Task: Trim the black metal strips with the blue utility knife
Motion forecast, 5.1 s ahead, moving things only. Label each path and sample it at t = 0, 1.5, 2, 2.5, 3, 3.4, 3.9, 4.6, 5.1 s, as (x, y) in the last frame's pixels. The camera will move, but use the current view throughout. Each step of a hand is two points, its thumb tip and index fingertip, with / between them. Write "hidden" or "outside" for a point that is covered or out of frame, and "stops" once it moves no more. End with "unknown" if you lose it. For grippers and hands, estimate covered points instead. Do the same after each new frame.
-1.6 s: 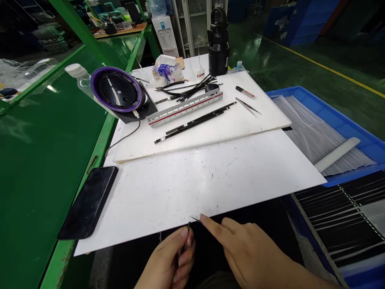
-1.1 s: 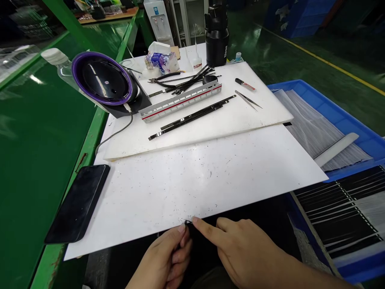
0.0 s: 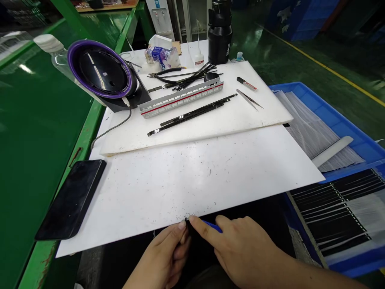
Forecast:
blue utility knife: (215, 227) (219, 227) (217, 228) (214, 229) (213, 230) (213, 231) (217, 229) (224, 227) (218, 227)
black metal strip: (186, 222) (187, 222) (187, 222) (187, 222) (187, 223) (186, 222) (187, 221) (186, 232) (183, 224)
left hand: (187, 219)/(182, 249) (185, 221)/(186, 243) (186, 219)/(187, 243) (187, 220)/(187, 244) (185, 221)/(184, 245) (186, 220)/(184, 245) (185, 221)/(185, 246) (185, 230)/(187, 253) (184, 223)/(188, 243)
right hand: (221, 244)/(192, 218) (220, 245)/(194, 217) (217, 244)/(191, 217) (220, 244)/(191, 218) (218, 243)/(193, 218) (221, 247)/(190, 218) (216, 246)/(190, 218) (225, 240)/(199, 212) (218, 243)/(192, 218)

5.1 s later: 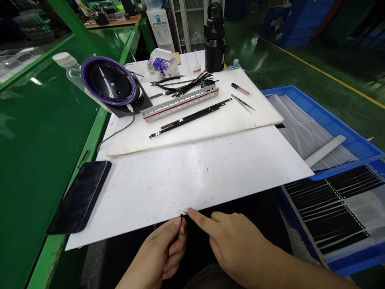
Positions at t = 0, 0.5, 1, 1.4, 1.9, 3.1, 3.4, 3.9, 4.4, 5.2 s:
left hand: (182, 215)/(186, 234) (182, 214)/(183, 237) (183, 214)/(182, 239) (181, 216)/(182, 237) (183, 215)/(182, 238) (183, 215)/(179, 239) (182, 215)/(179, 239) (183, 216)/(179, 241) (184, 215)/(181, 238) (184, 216)/(182, 238)

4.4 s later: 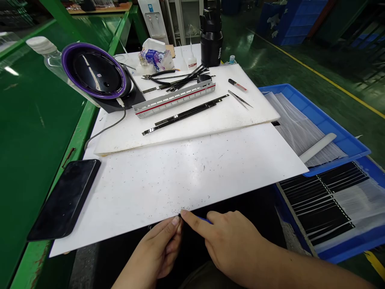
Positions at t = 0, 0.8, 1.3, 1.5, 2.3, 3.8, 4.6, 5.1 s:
black metal strip: (179, 216) (180, 216) (180, 217) (180, 216) (179, 215) (180, 229) (177, 217) (177, 216)
left hand: (180, 215)/(177, 240) (180, 217)/(178, 239) (180, 216)/(179, 238) (180, 216)/(180, 235) (179, 216)/(180, 235) (182, 229)/(187, 237) (176, 218)/(181, 235) (178, 216)/(182, 235)
right hand: (207, 235)/(183, 212) (209, 233)/(185, 211) (210, 237)/(184, 212) (210, 238)/(185, 212) (212, 240)/(186, 212) (218, 229)/(195, 205) (208, 236)/(183, 212) (205, 238)/(182, 213)

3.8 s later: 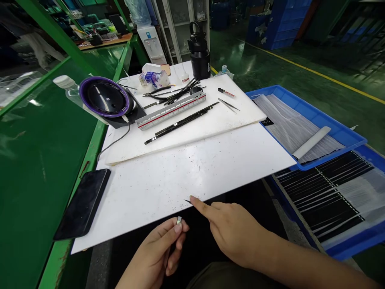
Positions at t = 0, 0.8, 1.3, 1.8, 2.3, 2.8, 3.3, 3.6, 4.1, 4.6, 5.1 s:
blue utility knife: hidden hidden (199, 215) (197, 219) (201, 219) (198, 219) (200, 215) (199, 214) (198, 215) (211, 165) (218, 159)
black metal strip: (179, 222) (177, 212) (177, 212) (176, 212) (177, 214) (177, 213) (176, 213) (176, 214) (176, 214) (165, 228) (172, 220)
left hand: (181, 221)/(186, 228) (176, 213)/(181, 229) (177, 211)/(182, 228) (176, 213)/(178, 231) (176, 214)/(180, 228) (176, 213)/(180, 228) (175, 215)/(176, 230) (175, 215)/(175, 231) (175, 214)/(176, 231) (169, 214)/(181, 215) (171, 209)/(190, 207)
right hand: (213, 220)/(191, 199) (204, 227)/(181, 207) (203, 230)/(181, 209) (207, 235)/(180, 210) (204, 233)/(182, 209) (204, 234)/(180, 210) (203, 231)/(182, 209) (202, 230)/(181, 209) (207, 233)/(181, 210) (226, 185)/(209, 158) (221, 167)/(207, 157)

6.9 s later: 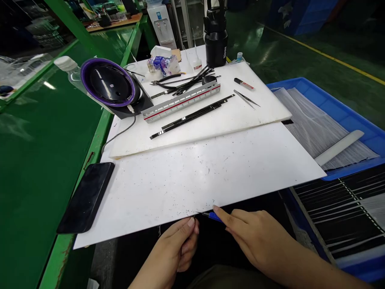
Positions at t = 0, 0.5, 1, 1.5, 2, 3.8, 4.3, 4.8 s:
blue utility knife: (217, 217) (217, 214) (215, 213) (238, 181) (241, 171) (239, 176) stops
black metal strip: (194, 218) (197, 216) (197, 214) (194, 220) (194, 254) hidden hidden (267, 152)
grey model train body with red stripe: (182, 103) (182, 103) (182, 103) (182, 103) (182, 103) (174, 100) (157, 102) (221, 150)
left hand: (194, 218)/(198, 235) (196, 215)/(199, 233) (197, 215)/(197, 234) (194, 216)/(200, 231) (198, 232)/(214, 251) (143, 122)/(136, 111) (124, 121)/(122, 114) (147, 205)/(165, 196)
right hand: (232, 229)/(212, 209) (235, 227)/(213, 209) (238, 226)/(213, 208) (251, 197)/(234, 171) (244, 184)/(232, 166) unknown

